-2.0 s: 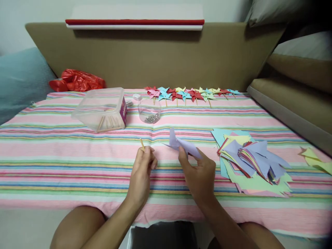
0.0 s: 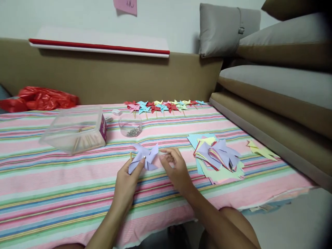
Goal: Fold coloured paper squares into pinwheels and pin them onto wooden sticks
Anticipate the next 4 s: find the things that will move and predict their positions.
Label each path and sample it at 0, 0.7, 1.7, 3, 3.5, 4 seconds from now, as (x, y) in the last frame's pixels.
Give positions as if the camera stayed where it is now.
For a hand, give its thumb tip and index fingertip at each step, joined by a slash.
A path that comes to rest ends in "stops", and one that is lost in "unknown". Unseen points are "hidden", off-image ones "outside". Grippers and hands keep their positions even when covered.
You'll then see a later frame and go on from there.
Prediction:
purple paper pinwheel: (145, 157) (153, 159) (162, 185) (164, 189) (163, 189) (166, 206)
short wooden stick: (131, 158) hidden (155, 171) (157, 179) (158, 182) (159, 194)
left hand: (146, 159)/(145, 158) (155, 163)/(154, 163) (148, 173)/(152, 176) (148, 185)/(149, 186) (147, 190)/(151, 188) (143, 199)/(147, 190)
right hand: (162, 156)/(160, 151) (153, 160)/(151, 158) (165, 179)/(161, 179) (164, 182)/(161, 183) (164, 180)/(160, 184) (166, 194)/(162, 193)

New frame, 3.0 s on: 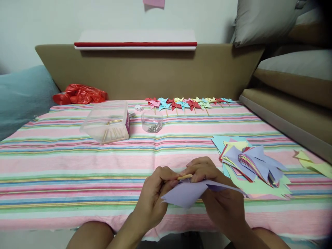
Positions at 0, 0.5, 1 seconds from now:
purple paper pinwheel: (194, 191) (193, 191) (201, 211)
short wooden stick: (184, 178) (187, 182) (188, 195)
left hand: (174, 182)/(176, 184) (174, 187)/(178, 187) (169, 197)/(176, 188)
right hand: (193, 182)/(192, 184) (193, 181)/(191, 185) (199, 197)/(196, 196)

